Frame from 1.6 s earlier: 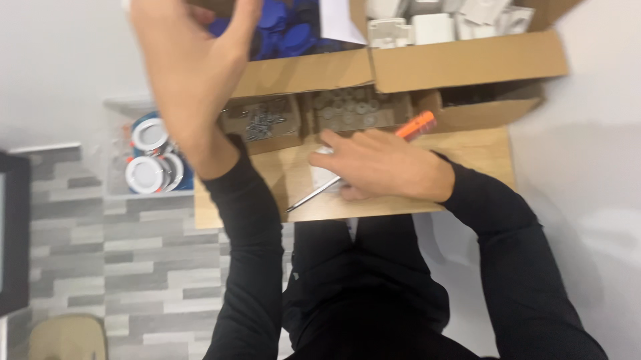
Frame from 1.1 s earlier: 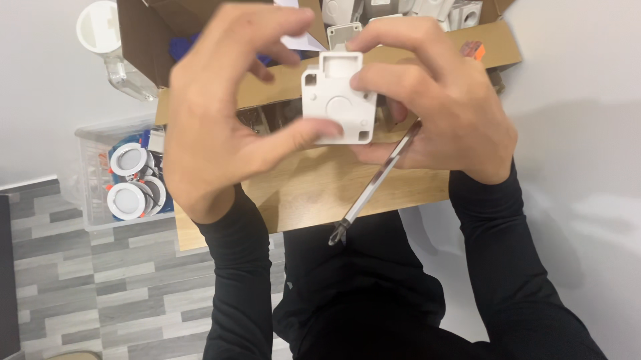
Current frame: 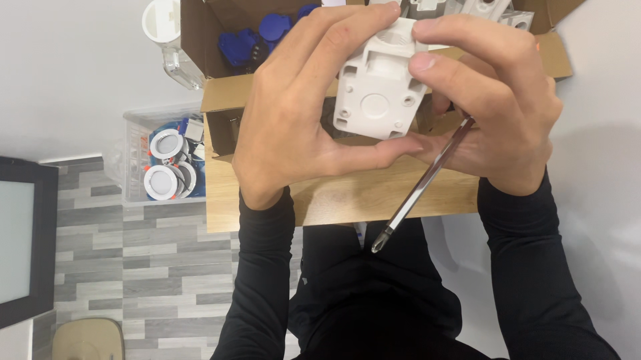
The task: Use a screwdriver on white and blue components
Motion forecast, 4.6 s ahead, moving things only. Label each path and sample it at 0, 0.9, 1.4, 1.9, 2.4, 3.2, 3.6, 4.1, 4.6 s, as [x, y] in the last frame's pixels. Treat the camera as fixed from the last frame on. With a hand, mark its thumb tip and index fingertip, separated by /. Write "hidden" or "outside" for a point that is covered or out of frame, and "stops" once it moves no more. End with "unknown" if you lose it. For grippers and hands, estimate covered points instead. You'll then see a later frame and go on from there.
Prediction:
white plastic socket housing: [381, 82] [392, 96] [402, 111] [400, 105] [395, 100] [411, 92] [436, 114] [436, 97] [407, 79]
orange-handled screwdriver: [449, 150] [486, 157] [493, 171] [485, 172] [478, 177] [487, 177] [513, 190] [490, 195] [460, 167]
left hand: [428, 140]/[392, 16] [414, 149]/[390, 66] [406, 145]/[404, 65] [403, 208]/[387, 40] [367, 176]/[377, 32] [382, 169]/[388, 55] [374, 153]/[424, 133] [390, 174]/[414, 129] [424, 152]/[386, 12]
right hand: [403, 138]/[422, 66] [421, 152]/[462, 28] [421, 164]/[457, 49] [422, 168]/[465, 62] [414, 162]/[460, 77] [422, 176]/[492, 54] [482, 184]/[476, 26] [406, 138]/[486, 71] [401, 145]/[464, 68]

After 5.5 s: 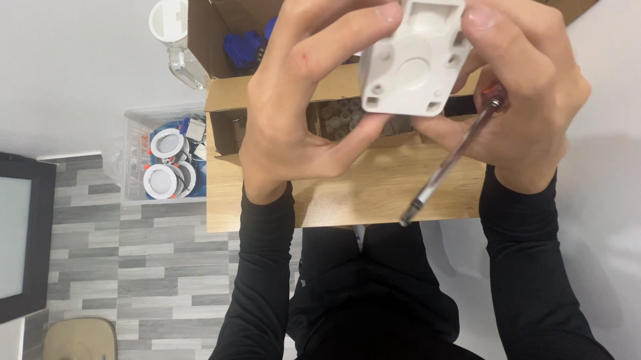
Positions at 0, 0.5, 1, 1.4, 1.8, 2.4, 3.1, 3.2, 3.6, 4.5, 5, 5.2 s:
white plastic socket housing: [414, 60] [447, 35] [435, 23] [398, 34] [398, 34] [398, 34] hidden hidden hidden hidden hidden hidden
orange-handled screwdriver: [466, 143] [479, 91] [455, 61] [441, 42] [466, 92] [411, 181] [419, 173] stops
white socket with blue cap: hidden hidden hidden hidden hidden hidden hidden hidden hidden [228, 146] [206, 154] [176, 167]
left hand: [388, 86]/[382, 17] [416, 76]/[401, 38] [377, 65]/[365, 46] [370, 65]/[363, 49] [347, 174]/[345, 157] [313, 264]/[313, 256] [181, 230]/[187, 227] [187, 209]/[188, 206] [232, 164]/[211, 156] [242, 147]/[220, 147] [208, 154]/[195, 152] [175, 170]/[158, 165]
right hand: [407, 72]/[478, 25] [448, 50]/[478, 13] [435, 28]/[474, 42] [393, 56]/[424, 15] [417, 71]/[427, 74] [383, 181]/[387, 179] [387, 175]/[393, 177] [386, 174]/[392, 177] [386, 171]/[397, 173] [401, 160]/[406, 162] [394, 166]/[401, 167] [393, 169]/[400, 170]

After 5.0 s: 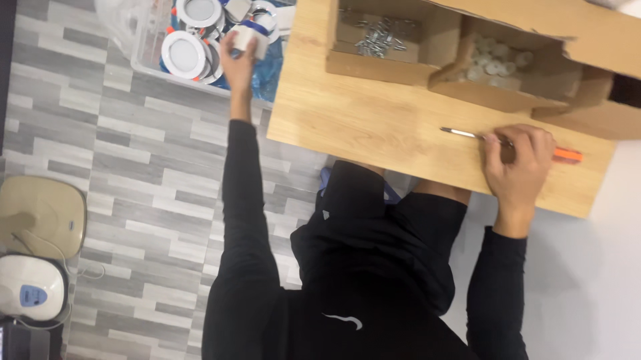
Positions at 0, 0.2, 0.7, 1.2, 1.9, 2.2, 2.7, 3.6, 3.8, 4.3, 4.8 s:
white socket with blue cap: [249, 39] [230, 42] [399, 157] [456, 169] [456, 165] [458, 164] [461, 167] [459, 168] [456, 169] [475, 159] [476, 172]
left hand: [253, 39]/[237, 31] [230, 46]/[209, 31] [398, 173]/[401, 141] [456, 184]/[467, 158] [459, 173]/[459, 156] [455, 169]/[469, 156] [458, 170]/[475, 165] [465, 172]/[471, 157] [449, 176]/[464, 169] [468, 165]/[481, 153] [483, 160]/[478, 169]
right hand: [491, 131]/[497, 135] [493, 135]/[499, 139] [477, 154]/[493, 147] [442, 181]/[463, 151] [441, 176]/[461, 148] [440, 174]/[462, 147] [441, 174]/[463, 147] [437, 175]/[461, 148] [437, 171]/[460, 146] [461, 157]/[472, 145] [445, 158]/[472, 150]

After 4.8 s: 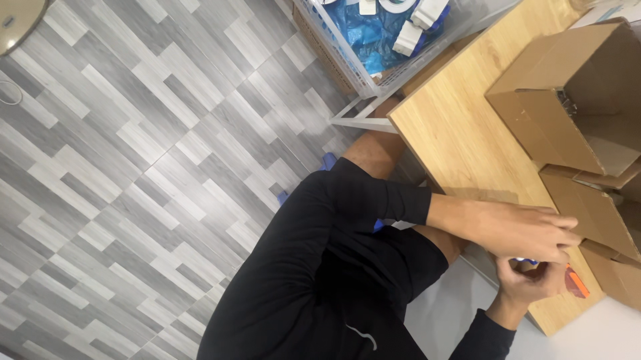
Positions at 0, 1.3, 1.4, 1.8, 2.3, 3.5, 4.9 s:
white socket with blue cap: [525, 260] [509, 230] [508, 230] [509, 229] [506, 229] [503, 227] [519, 239]
left hand: [540, 247]/[533, 253] [439, 316]/[436, 314] [419, 312]/[416, 310] [394, 301]/[399, 301] [400, 300]/[407, 297] [414, 264]/[416, 260] [369, 261]/[366, 230]
right hand: [497, 235]/[528, 238] [505, 244]/[541, 228] [504, 244]/[541, 228] [504, 247]/[541, 230] [501, 247]/[537, 229] [499, 244]/[536, 229] [474, 344]/[508, 331]

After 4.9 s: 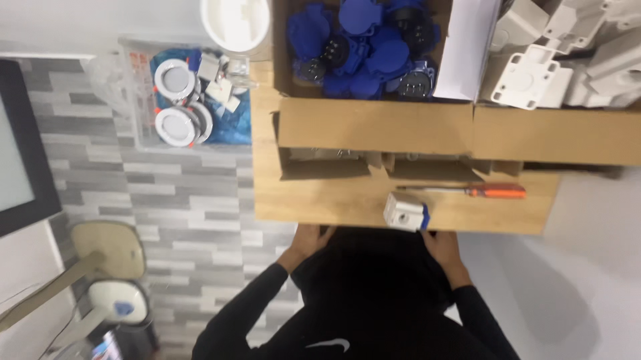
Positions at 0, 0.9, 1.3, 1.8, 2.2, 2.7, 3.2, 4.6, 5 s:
orange-handled screwdriver: [462, 190] [462, 190] [462, 190] [462, 190] [468, 124] [584, 99] outside outside outside
white socket with blue cap: [406, 213] [406, 213] [406, 213] [406, 213] [399, 157] [387, 152] [398, 68] [440, 87] [439, 77]
left hand: [337, 225]/[326, 207] [248, 315]/[262, 319] [287, 299]/[298, 274] [370, 170]/[376, 148] [401, 172]/[415, 145] [403, 162]/[393, 133] [427, 62]/[412, 7] [522, 89]/[512, 24] [516, 73]/[499, 18]
right hand: [418, 224]/[434, 202] [424, 331]/[401, 327] [454, 296]/[440, 293] [472, 146]/[477, 128] [461, 142]/[459, 131] [520, 149]/[524, 139] outside outside outside

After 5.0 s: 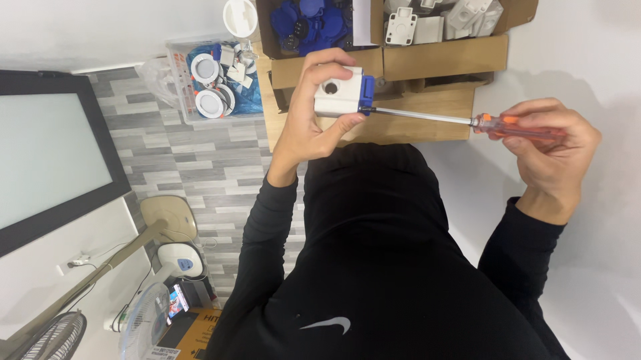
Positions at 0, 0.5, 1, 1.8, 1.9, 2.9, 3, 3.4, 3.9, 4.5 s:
orange-handled screwdriver: [469, 122] [467, 117] [462, 108] [461, 103] [459, 103] [464, 98] [464, 96] [461, 96] [452, 91] [432, 87]
white socket with blue cap: [345, 92] [351, 85] [355, 79] [354, 80] [354, 80] [356, 77] [357, 78] [356, 76] [352, 69] [337, 63]
left hand: [363, 114]/[349, 75] [368, 105]/[358, 70] [372, 97]/[360, 62] [376, 101]/[357, 61] [377, 103]/[357, 61] [379, 95]/[359, 58] [379, 96]/[360, 58] [378, 94]/[360, 56] [374, 87]/[356, 50] [360, 79]/[340, 44]
right hand: [503, 137]/[519, 123] [511, 123]/[511, 112] [507, 105]/[497, 107] [489, 121]/[508, 103] [506, 108]/[497, 100] [493, 115]/[507, 107] [504, 115]/[506, 94] [494, 109]/[505, 99] [485, 102]/[492, 93] [459, 109]/[471, 105]

